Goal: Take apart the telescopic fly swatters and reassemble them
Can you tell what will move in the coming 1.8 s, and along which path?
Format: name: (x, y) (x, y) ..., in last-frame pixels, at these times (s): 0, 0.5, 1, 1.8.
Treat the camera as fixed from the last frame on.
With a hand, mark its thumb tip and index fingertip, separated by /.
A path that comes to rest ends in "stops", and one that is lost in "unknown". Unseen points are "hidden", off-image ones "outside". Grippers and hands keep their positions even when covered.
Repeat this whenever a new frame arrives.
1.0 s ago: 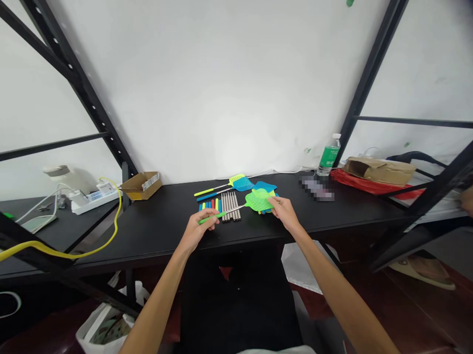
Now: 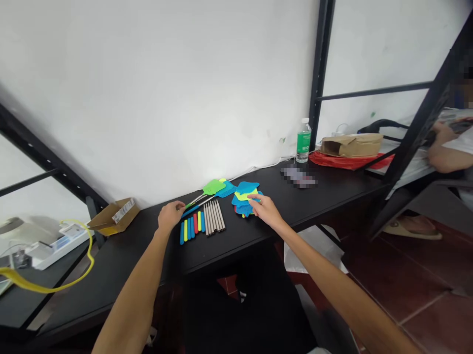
left hand: (185, 208)/(185, 207) (180, 224)/(179, 223) (182, 238)/(180, 244) (179, 241)/(177, 243)
right hand: (251, 201)/(247, 198) (254, 201)/(249, 200) (254, 206)/(258, 197) (228, 231)/(225, 228)

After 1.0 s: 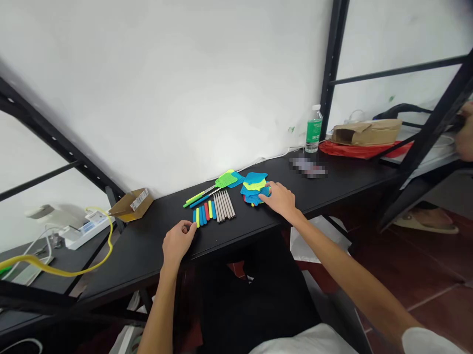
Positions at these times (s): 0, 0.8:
right hand: (263, 195)/(267, 187) (237, 217)/(235, 215)

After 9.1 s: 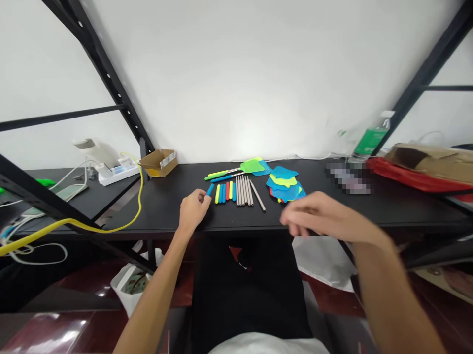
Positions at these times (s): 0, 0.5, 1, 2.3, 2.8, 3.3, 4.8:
blue handle grip: (210, 191) (211, 190) (213, 189) (235, 208) (235, 210) (220, 198) (214, 196)
telescopic metal rod: (257, 195) (255, 192) (261, 180) (272, 195) (272, 197) (253, 193) (244, 185)
left hand: (206, 198)/(207, 197) (206, 198)/(207, 200) (207, 197)/(209, 199) (232, 211)/(235, 207) (232, 213)/(237, 209) (221, 200)/(223, 198) (219, 195)/(218, 195)

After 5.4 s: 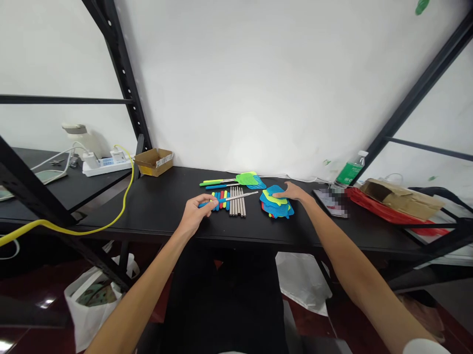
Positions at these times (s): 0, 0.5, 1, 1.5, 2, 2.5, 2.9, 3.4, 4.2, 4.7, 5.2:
blue handle grip: (211, 203) (209, 202) (215, 205) (217, 204) (217, 204) (217, 206) (219, 207) (220, 208) (221, 197) (212, 187) (211, 187)
telescopic metal rod: (241, 196) (240, 196) (245, 202) (248, 203) (247, 202) (247, 205) (248, 207) (247, 207) (247, 198) (235, 182) (228, 183)
blue swatter head: (276, 190) (299, 189) (281, 203) (278, 204) (278, 203) (279, 204) (277, 206) (276, 206) (277, 199) (260, 171) (242, 172)
left hand: (217, 203)/(215, 202) (217, 202)/(215, 202) (222, 205)/(219, 204) (222, 205)/(220, 205) (222, 206)/(219, 205) (222, 207)/(219, 206) (224, 208)/(220, 208) (224, 209)/(221, 209) (208, 195)/(210, 195) (198, 190)/(200, 188) (201, 190)/(199, 190)
right hand: (274, 193)/(283, 186) (299, 187)/(305, 193) (286, 201)/(289, 207) (284, 203)/(286, 209) (284, 203)/(285, 208) (283, 204)/(284, 207) (282, 204)/(281, 206) (281, 204)/(279, 208) (290, 200)/(292, 210) (288, 201)/(283, 203) (287, 202)/(283, 203)

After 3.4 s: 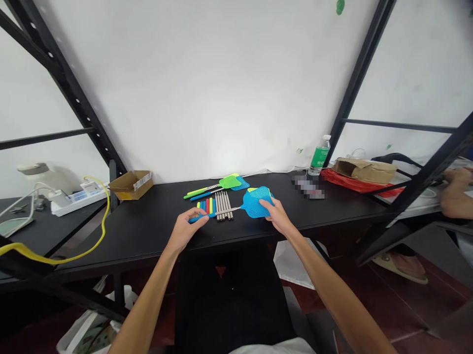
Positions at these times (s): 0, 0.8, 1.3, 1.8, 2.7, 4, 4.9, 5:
blue handle grip: (201, 217) (201, 207) (192, 199) (191, 199) (190, 202) (181, 210) stops
telescopic metal rod: (228, 210) (227, 202) (214, 189) (208, 192) (204, 192) (203, 198) stops
blue swatter head: (257, 203) (256, 197) (235, 173) (219, 178) (217, 181) (224, 186) stops
yellow handle grip: (198, 205) (198, 205) (198, 205) (198, 205) (198, 205) (205, 215) (207, 218) (208, 218)
telescopic metal rod: (229, 204) (229, 204) (229, 204) (229, 204) (229, 204) (236, 209) (254, 203) (253, 205)
left hand: (208, 217)/(206, 217) (190, 207)/(192, 207) (180, 205)/(181, 203) (182, 204)/(182, 205) (197, 211)/(194, 203) (196, 220)/(202, 210) (211, 217)/(213, 217) (213, 218)/(216, 216)
right hand: (261, 200)/(261, 204) (267, 195)/(272, 203) (266, 196)/(263, 198) (265, 197)/(263, 199) (263, 198)/(261, 200) (244, 217)/(244, 214) (253, 206)/(252, 208) (252, 207)/(250, 206)

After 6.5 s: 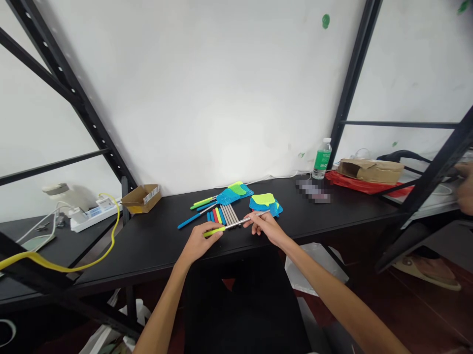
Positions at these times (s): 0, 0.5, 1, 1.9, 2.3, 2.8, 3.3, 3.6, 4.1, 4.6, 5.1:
telescopic metal rod: (246, 219) (239, 215) (237, 211) (235, 212) (232, 214) (231, 215) (229, 217) (230, 218) (230, 217) (231, 218) (234, 224)
right hand: (250, 214)/(244, 220) (255, 210)/(249, 213) (257, 216)/(257, 199) (251, 221)/(250, 201) (248, 226)/(245, 203) (247, 226)/(244, 205) (247, 227)/(242, 208) (246, 227)/(241, 209) (246, 227)/(242, 209) (246, 228)/(241, 209) (246, 223)/(246, 222)

